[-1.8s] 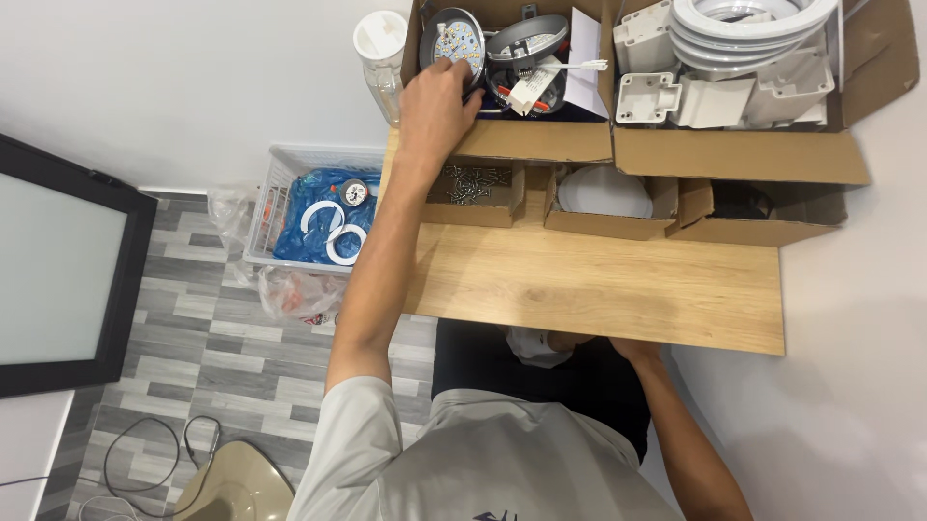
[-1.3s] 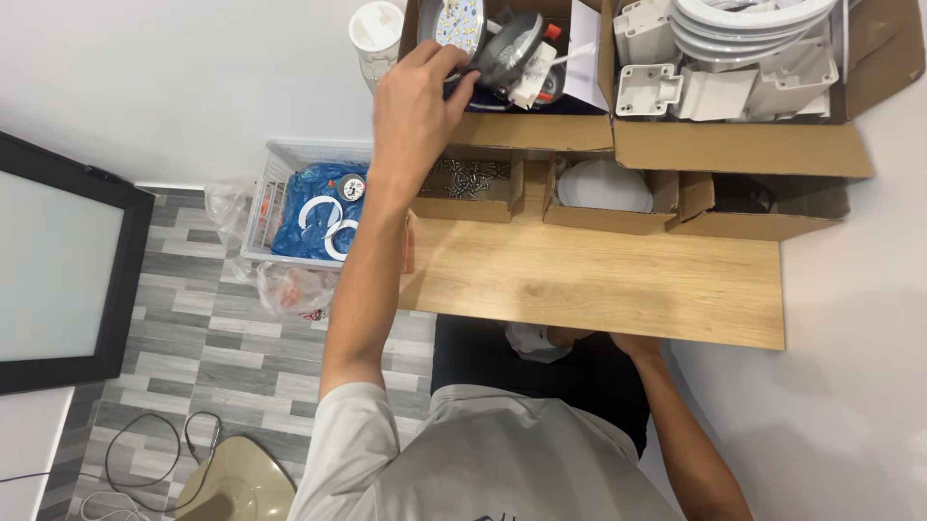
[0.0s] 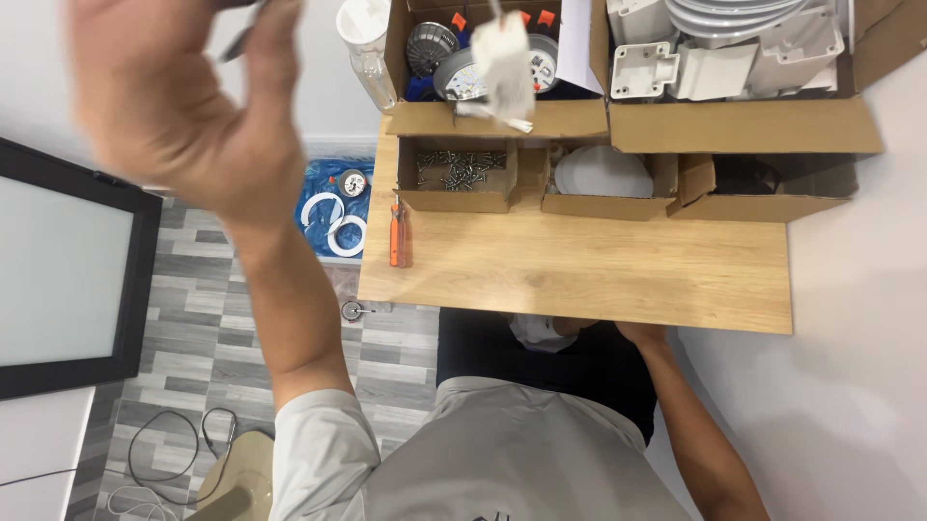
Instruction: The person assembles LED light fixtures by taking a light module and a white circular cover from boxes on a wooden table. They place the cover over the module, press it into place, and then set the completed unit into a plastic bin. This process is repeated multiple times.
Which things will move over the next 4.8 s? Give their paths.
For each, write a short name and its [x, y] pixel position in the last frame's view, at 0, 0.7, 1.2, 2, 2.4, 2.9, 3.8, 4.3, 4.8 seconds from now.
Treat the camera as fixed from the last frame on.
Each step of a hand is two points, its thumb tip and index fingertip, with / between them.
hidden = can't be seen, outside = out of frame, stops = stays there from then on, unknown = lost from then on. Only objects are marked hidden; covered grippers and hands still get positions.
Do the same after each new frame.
round gray LED module with wired driver: [246, 26] [381, 205] [517, 270] [655, 259] [639, 261] [588, 276] [566, 275] [568, 271] [567, 279]
left hand: outside [383, 278]/[373, 264] [550, 328]/[533, 329] [553, 293]/[534, 262] [506, 286]/[499, 264] [500, 284]/[495, 265] [577, 309]/[548, 285] [574, 304]/[550, 280] [576, 308]/[554, 276]
right hand: [606, 298]/[620, 281] [576, 337]/[577, 317] [609, 371]/[607, 296] [695, 267]/[705, 245] [678, 260]/[680, 240] [608, 250]/[596, 233] unknown

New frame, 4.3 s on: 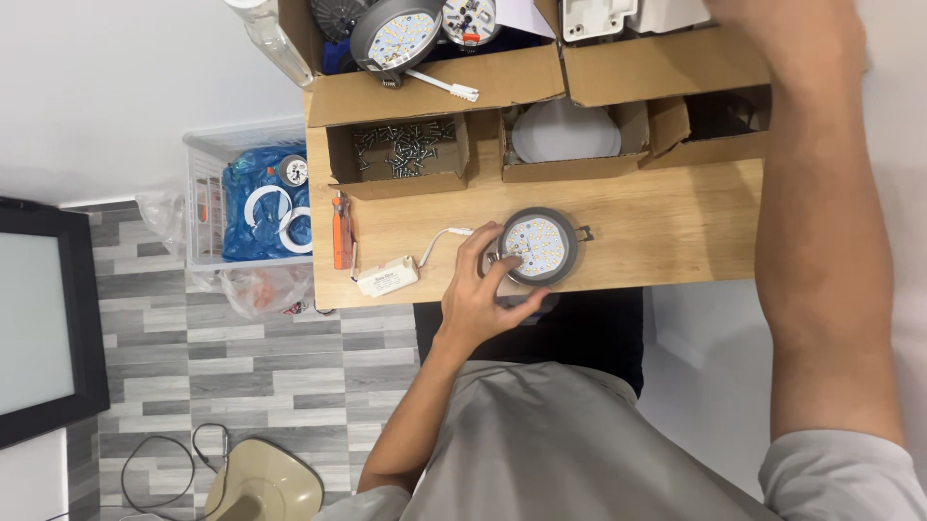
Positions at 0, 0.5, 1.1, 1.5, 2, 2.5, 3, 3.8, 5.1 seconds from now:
white plastic trim ring: hidden hidden [664, 244] [645, 236] [638, 232] stops
frosted white diffuser disc: [565, 133] [565, 133] [565, 133] [565, 133] [588, 139] [581, 144] [577, 146] [585, 128] [651, 249]
left hand: [546, 284]/[517, 262] [549, 288]/[521, 258] [535, 280]/[516, 257] [557, 174]/[557, 154] [568, 161]/[585, 136] [525, 150]/[586, 135] [533, 170]/[571, 137] [522, 138]/[562, 114] [585, 328]/[597, 317]
right hand: [739, 7]/outside [870, 87]/[905, 23] [712, 213]/[718, 201] [693, 207]/[693, 197] [701, 207]/[695, 203] [701, 208]/[695, 206] [699, 207]/[694, 206] [702, 209]/[697, 208] [623, 287]/[654, 238]

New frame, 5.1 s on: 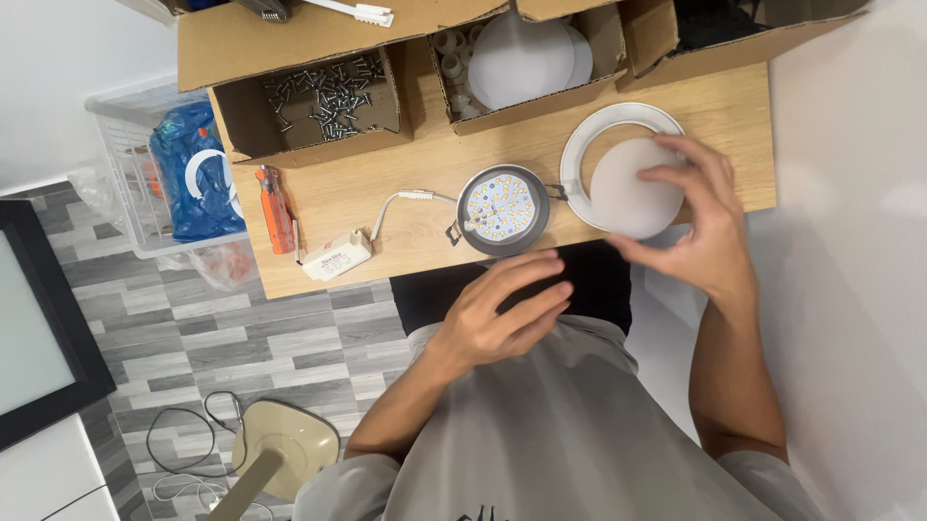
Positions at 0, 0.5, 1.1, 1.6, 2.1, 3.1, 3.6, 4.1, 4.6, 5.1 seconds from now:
white plastic trim ring: [620, 165] [620, 165] [620, 165] [616, 168] [613, 165] [602, 164] [603, 165] [593, 163] [595, 164] [601, 167]
frosted white diffuser disc: [637, 188] [625, 168] [622, 168] [619, 168] [615, 167] [601, 166] [601, 169] [598, 160] [600, 165] [606, 166]
left hand: [563, 296]/[575, 286] [566, 319]/[577, 311] [568, 321]/[578, 313] [564, 322]/[569, 310] [568, 319]/[571, 306] [573, 274]/[591, 260] [579, 270]/[584, 264] stops
right hand: [607, 236]/[640, 175] [600, 211]/[634, 150] [594, 215]/[630, 151] [625, 195]/[644, 154] [615, 198]/[636, 156] [614, 209]/[630, 183] [617, 199]/[633, 190] [623, 194]/[611, 197] [623, 200]/[620, 198] [630, 202]/[631, 200]

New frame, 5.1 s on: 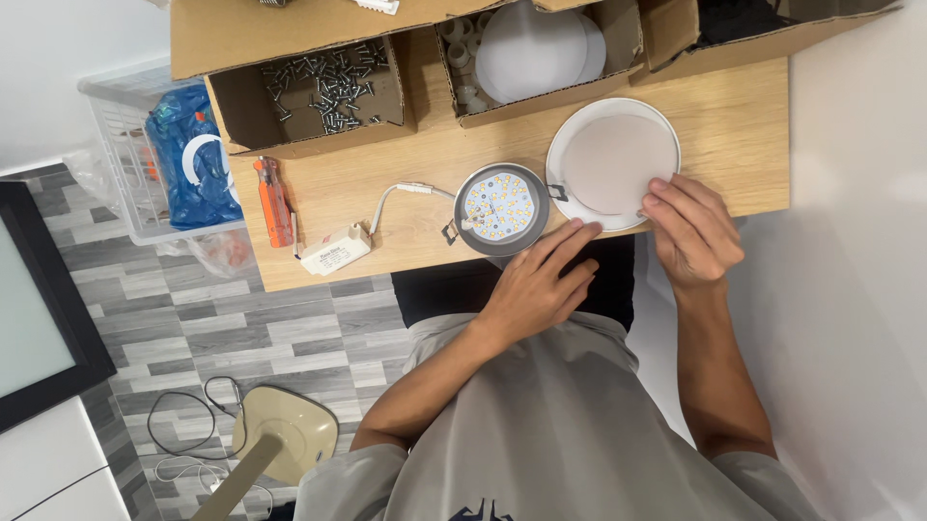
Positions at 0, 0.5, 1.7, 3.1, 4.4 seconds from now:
round gray LED module with wired driver: [501, 208] [501, 208] [501, 208] [572, 409] [567, 231]
white plastic trim ring: [613, 164] [612, 162] [611, 166] [568, 221] [568, 221]
frosted white diffuser disc: [618, 164] [618, 163] [610, 167] [569, 216] [569, 216]
left hand: [592, 270]/[597, 262] [592, 271]/[597, 263] [549, 300]/[557, 291] [524, 449]/[518, 435] [546, 266]/[525, 214]
right hand: [641, 201]/[643, 198] [635, 199]/[637, 197] [614, 210]/[620, 193] [614, 366]/[612, 335] [589, 243]/[623, 201]

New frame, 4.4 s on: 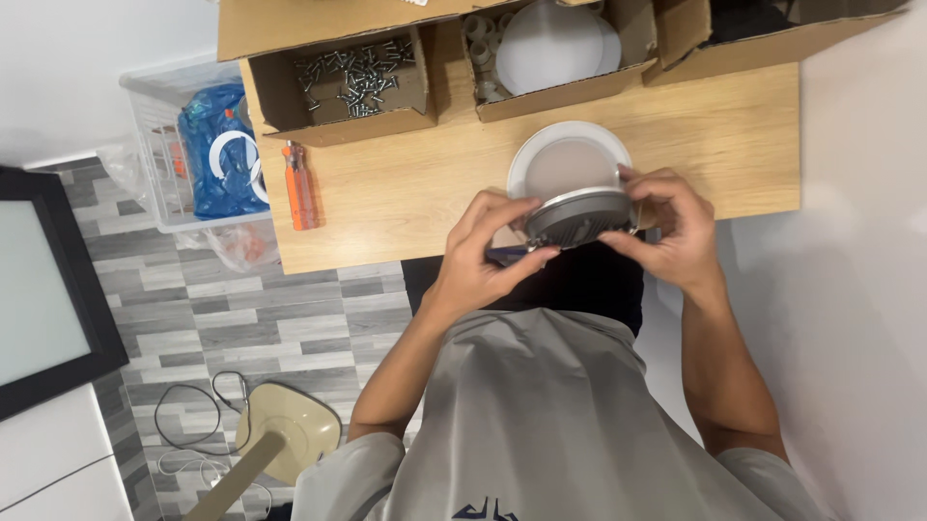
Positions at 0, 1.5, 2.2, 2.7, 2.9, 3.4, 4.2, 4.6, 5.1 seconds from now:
round gray LED module with wired driver: [578, 219] [548, 196] [547, 197] [546, 196] [546, 197] [546, 195] [548, 196] [548, 198] [558, 198]
white plastic trim ring: [571, 174] [541, 191] [534, 187] [536, 184] [538, 184] [540, 180] [549, 184] [561, 196] [579, 188]
left hand: [556, 251]/[537, 199] [531, 207]/[534, 171] [530, 207]/[530, 173] [529, 207]/[531, 173] [530, 208]/[530, 172] [529, 206]/[530, 172] [529, 205]/[531, 178] [568, 229]/[556, 162] [580, 229]/[573, 149]
right hand: [599, 236]/[633, 196] [577, 197]/[577, 161] [573, 196]/[573, 162] [571, 197]/[572, 163] [572, 198]/[573, 164] [570, 197]/[573, 163] [568, 198]/[571, 168] [566, 202]/[572, 171] [565, 202]/[583, 155]

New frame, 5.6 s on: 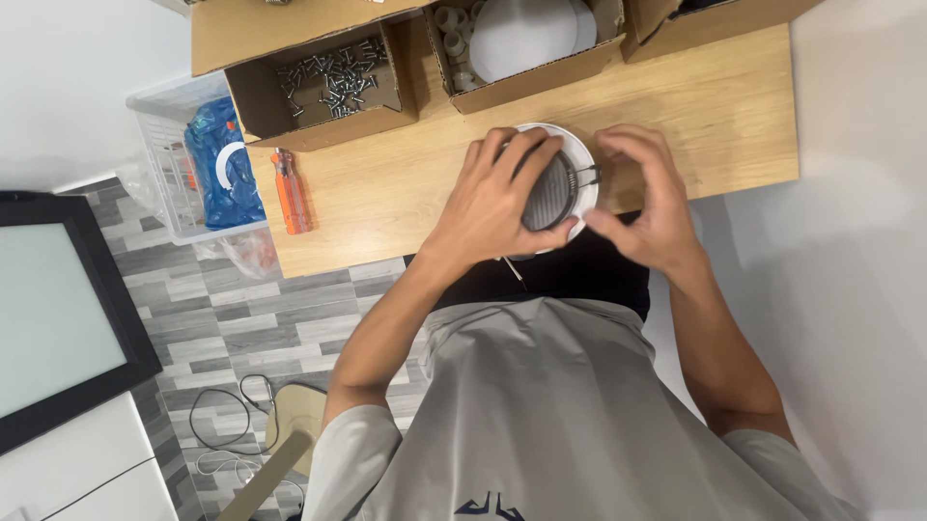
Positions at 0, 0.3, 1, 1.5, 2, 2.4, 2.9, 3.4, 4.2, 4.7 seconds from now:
round gray LED module with wired driver: [540, 190] [536, 220] [531, 238] [534, 243] [529, 270] [534, 311] [518, 377] [483, 343] [478, 290] hidden
white plastic trim ring: [547, 187] [571, 219] [564, 237] [565, 241] [559, 265] [562, 311] [544, 379] [521, 346] [439, 256] [355, 318]
frosted white diffuser disc: hidden hidden hidden hidden hidden hidden hidden [530, 354] [434, 256] [353, 317]
left hand: [574, 226]/[559, 142] [578, 266]/[572, 175] [560, 283]/[557, 188] [542, 271]/[546, 194] [538, 302]/[539, 217] [538, 359]/[538, 284] [528, 412]/[521, 322] [496, 367]/[489, 289] [392, 276]/[428, 255] [289, 305]/[330, 278]
right hand: [575, 220]/[604, 133] [547, 310]/[602, 149] [537, 325]/[580, 160] [526, 328]/[580, 164] [548, 340]/[596, 189] [590, 266]/[558, 201] [526, 441]/[564, 345] [481, 420]/[526, 321] [552, 375]/[505, 255] [509, 330]/[479, 256]

